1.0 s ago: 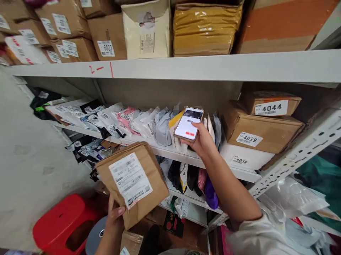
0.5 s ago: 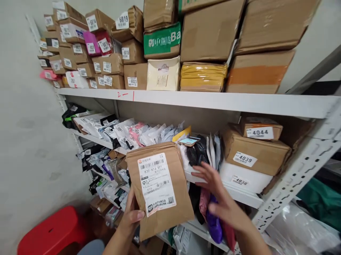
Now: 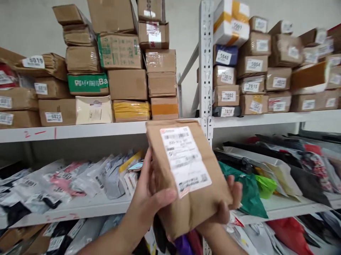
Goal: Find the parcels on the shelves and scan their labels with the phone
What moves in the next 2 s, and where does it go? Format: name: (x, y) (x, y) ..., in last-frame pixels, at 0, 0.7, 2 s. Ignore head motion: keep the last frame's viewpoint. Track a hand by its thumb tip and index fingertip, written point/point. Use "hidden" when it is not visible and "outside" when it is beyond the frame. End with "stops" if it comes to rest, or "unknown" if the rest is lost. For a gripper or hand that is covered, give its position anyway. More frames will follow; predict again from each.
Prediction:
large crumpled brown parcel: (188, 174) (211, 97) (186, 97)
left hand: (176, 189)/(155, 149) (181, 110)/(174, 99) (174, 112)/(176, 100)

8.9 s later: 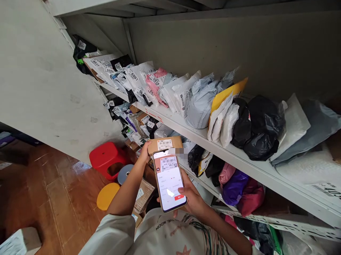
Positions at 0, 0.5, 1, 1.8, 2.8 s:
smartphone: (170, 181) (169, 179) (173, 179) (175, 180) (193, 180)
right hand: (176, 191)/(169, 169) (176, 190)/(170, 169) (179, 197)/(174, 168) (177, 199)/(179, 168) (194, 197)/(199, 168)

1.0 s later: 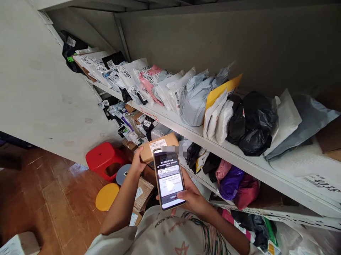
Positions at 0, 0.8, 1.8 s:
smartphone: (169, 178) (172, 179) (189, 178)
right hand: (175, 196)/(171, 167) (174, 198)/(175, 166) (190, 194)/(196, 165)

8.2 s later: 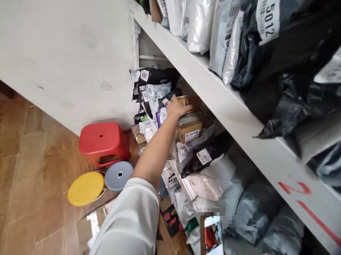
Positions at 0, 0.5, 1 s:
small flat cardboard box with white label: (186, 103) (166, 160) outside
left hand: (191, 107)/(174, 95) (169, 178)/(145, 148) outside

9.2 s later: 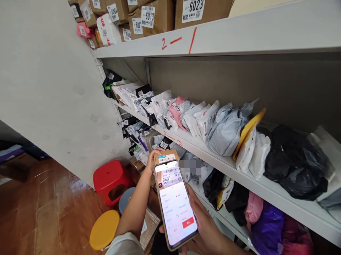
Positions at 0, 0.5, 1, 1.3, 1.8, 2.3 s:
smartphone: (176, 204) (175, 204) (177, 205) (178, 205) (182, 200) (203, 202)
small flat cardboard box with white label: hidden hidden (165, 158) (165, 157) (166, 175) (167, 196)
right hand: (187, 194)/(174, 181) (186, 194)/(174, 182) (187, 195)/(174, 181) (189, 194)/(177, 181) (190, 231)/(184, 181) (211, 232)/(206, 187)

